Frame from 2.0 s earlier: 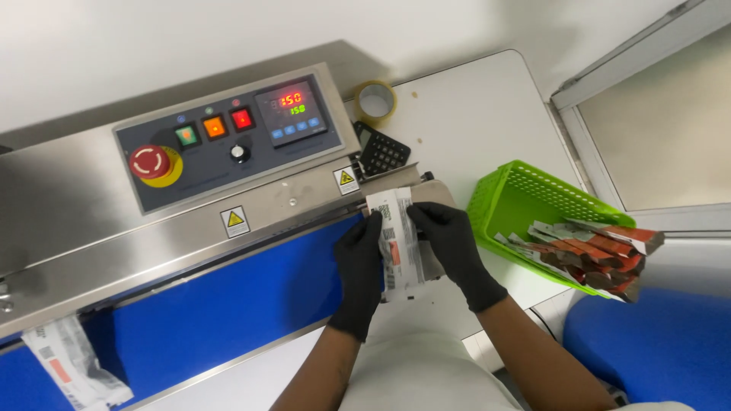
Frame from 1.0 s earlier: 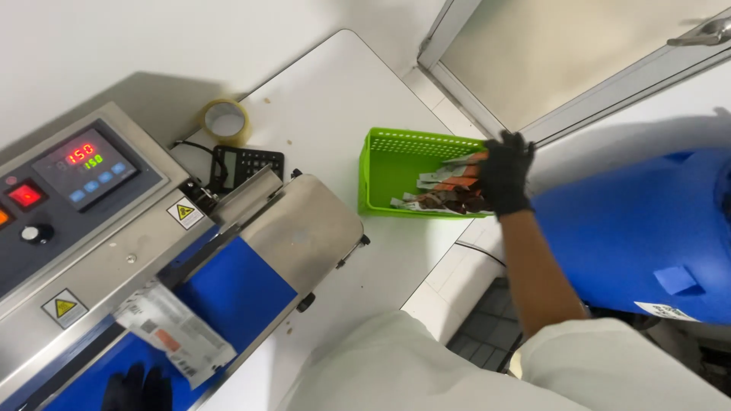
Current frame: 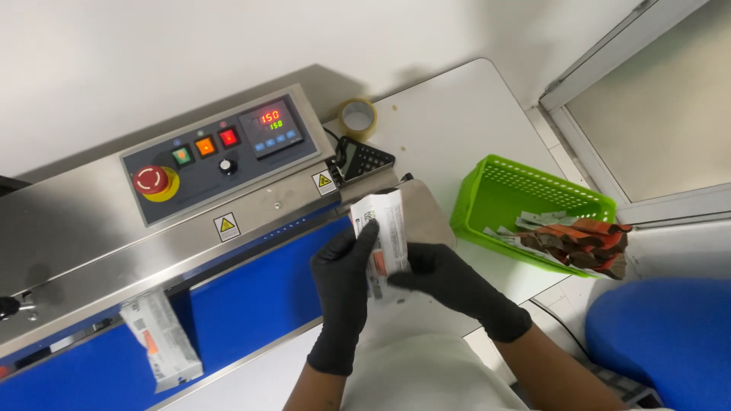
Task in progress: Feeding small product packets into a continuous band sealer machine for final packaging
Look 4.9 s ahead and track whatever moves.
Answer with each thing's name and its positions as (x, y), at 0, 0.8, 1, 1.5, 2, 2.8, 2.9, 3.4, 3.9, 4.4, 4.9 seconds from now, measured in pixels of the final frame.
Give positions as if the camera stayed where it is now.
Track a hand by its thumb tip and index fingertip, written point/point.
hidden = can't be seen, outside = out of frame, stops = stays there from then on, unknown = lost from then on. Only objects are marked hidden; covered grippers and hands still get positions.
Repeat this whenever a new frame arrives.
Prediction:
white and orange packet: (383, 242) (319, 230) (318, 256) (318, 256) (318, 256) (318, 256) (318, 256) hidden hidden hidden hidden
white and orange packet: hidden hidden hidden (546, 231) (440, 254) (326, 237) (319, 253) stops
white and orange packet: hidden hidden hidden hidden hidden hidden hidden (561, 230) (530, 241) (373, 218) (328, 220)
left hand: (387, 227)/(376, 222) (317, 222)/(316, 225) (279, 263)/(273, 252) (337, 259)/(332, 241) (413, 237)/(403, 229) (307, 233)/(305, 236) (284, 250)/(279, 247) (324, 269)/(319, 256) (454, 264)/(443, 230) (396, 228)/(387, 229) (337, 217)/(338, 219)
right hand: (386, 278)/(382, 257) (351, 211)/(356, 209) (405, 209)/(404, 206) (526, 233)/(528, 228) (428, 238)/(435, 207) (347, 216)/(353, 215) (374, 217)/(375, 213) (538, 227)/(536, 225) (499, 237)/(494, 231) (402, 228)/(402, 223) (358, 204)/(362, 205)

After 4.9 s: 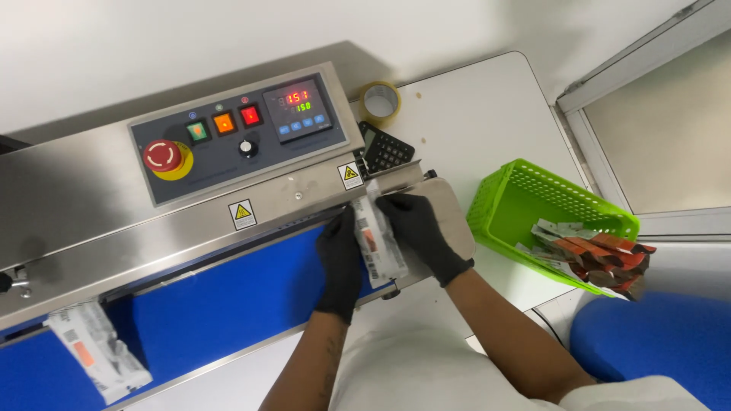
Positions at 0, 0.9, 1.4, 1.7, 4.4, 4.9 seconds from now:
white and orange packet: (378, 236) (226, 346) (226, 346) (226, 346) hidden hidden
white and orange packet: hidden (563, 240) (431, 257) (410, 240) (106, 313) (50, 309)
left hand: (355, 209)/(354, 211) (358, 266)/(359, 255) (439, 244)/(428, 236) (404, 214)/(395, 217) (114, 349)/(74, 346) (68, 335)/(10, 348)
right hand: (376, 198)/(379, 197) (578, 245)/(574, 240) (448, 249)/(453, 222) (416, 218)/(418, 216) unknown

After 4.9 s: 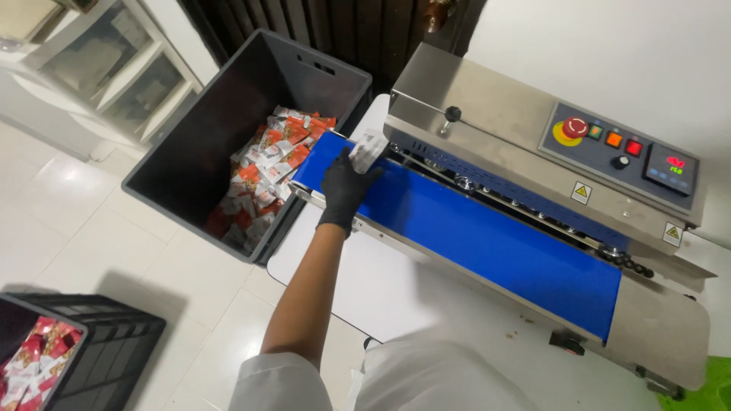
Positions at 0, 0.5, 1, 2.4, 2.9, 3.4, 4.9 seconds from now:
white and orange packet: (367, 151) (355, 128) (641, 298) (495, 251) (495, 251) (495, 251) hidden
white and orange packet: hidden hidden hidden hidden outside (706, 306) (544, 199)
left hand: (382, 169)/(346, 150) (357, 154)/(352, 136) (653, 337)/(641, 270) (449, 231)/(447, 228) outside (716, 299)/(694, 292) (600, 272)/(599, 263)

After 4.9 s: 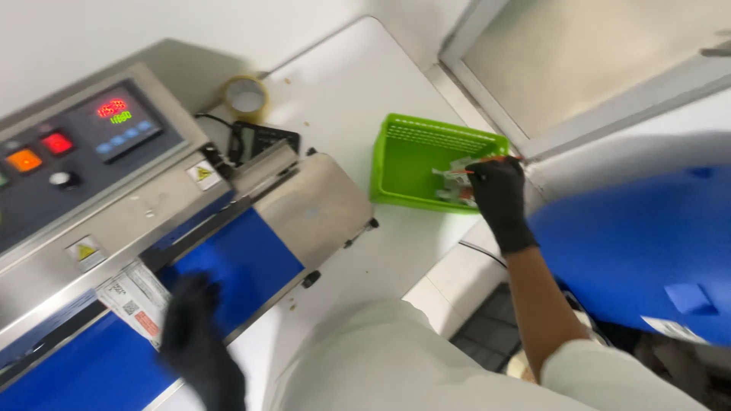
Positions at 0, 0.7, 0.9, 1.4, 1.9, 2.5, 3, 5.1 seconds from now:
white and orange packet: (461, 174) (224, 225) (229, 205) (171, 263) (171, 263) (171, 263) (171, 263) hidden
white and orange packet: hidden hidden hidden hidden (469, 181) (320, 262) (309, 270) outside
left hand: (203, 291)/(196, 279) (284, 206)/(276, 208) (266, 189)/(266, 194) (188, 259)/(190, 263) (175, 310)/(176, 302) (315, 271)/(314, 227) (324, 269)/(308, 252) (172, 308)/(176, 297)
right hand: (470, 174)/(466, 171) (305, 204)/(306, 200) (288, 185)/(295, 183) (270, 197)/(272, 194) (474, 191)/(479, 177) (368, 275)/(369, 242) (355, 258)/(359, 255) (488, 173)/(483, 171)

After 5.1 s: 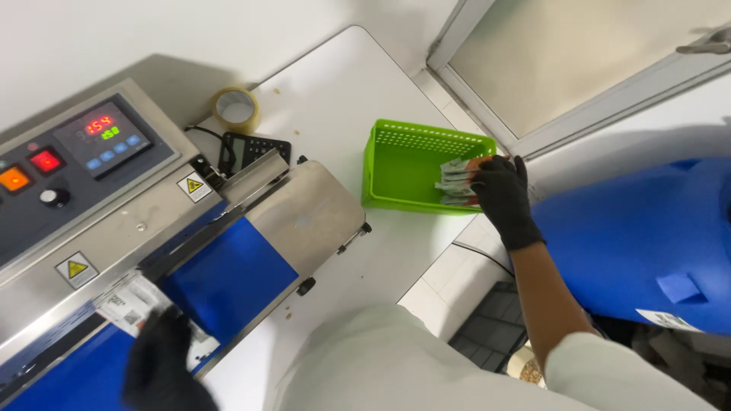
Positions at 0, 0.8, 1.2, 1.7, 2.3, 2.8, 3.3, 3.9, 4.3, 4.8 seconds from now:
white and orange packet: (461, 183) (152, 243) (175, 214) (120, 294) (120, 294) (120, 294) (120, 294) (120, 294) hidden hidden
white and orange packet: hidden hidden hidden hidden (463, 166) (268, 270) (219, 226) (166, 279) stops
white and orange packet: hidden hidden hidden hidden hidden hidden hidden hidden (465, 171) (382, 205)
left hand: (162, 325)/(167, 314) (274, 218)/(270, 224) (241, 214)/(243, 217) (168, 308)/(162, 300) (162, 322)/(159, 315) (304, 242)/(294, 239) (247, 210)/(257, 220) (178, 284)/(185, 289) unknown
right hand: (474, 178)/(470, 176) (295, 219)/(293, 211) (267, 201)/(272, 197) (269, 216)/(260, 206) (471, 155)/(472, 156) (312, 241)/(309, 205) (272, 201)/(279, 199) (240, 221)/(244, 216) (479, 167)/(479, 150) (403, 195)/(394, 185)

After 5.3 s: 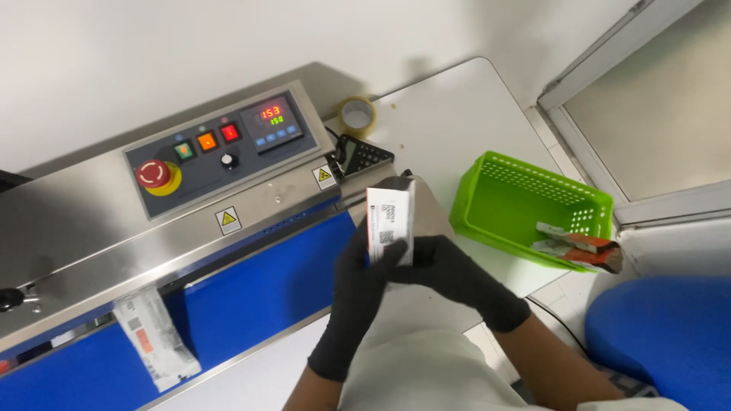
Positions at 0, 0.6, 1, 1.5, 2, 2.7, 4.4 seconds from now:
white and orange packet: (389, 231) (362, 204) (350, 202) (302, 247) (302, 247) (302, 247) hidden
white and orange packet: hidden (560, 227) (560, 227) (560, 227) (576, 229) (399, 239) (265, 271)
left hand: (401, 238)/(374, 208) (366, 206)/(366, 208) (344, 207)/(350, 212) (285, 243)/(283, 244) (249, 315)/(246, 294) (413, 252)/(403, 239) (245, 325)/(245, 311)
right hand: (386, 276)/(381, 259) (393, 196)/(396, 194) (378, 190)/(380, 191) (354, 200)/(356, 202) (584, 237)/(596, 233) (405, 275)/(408, 234) (565, 258)/(568, 230)

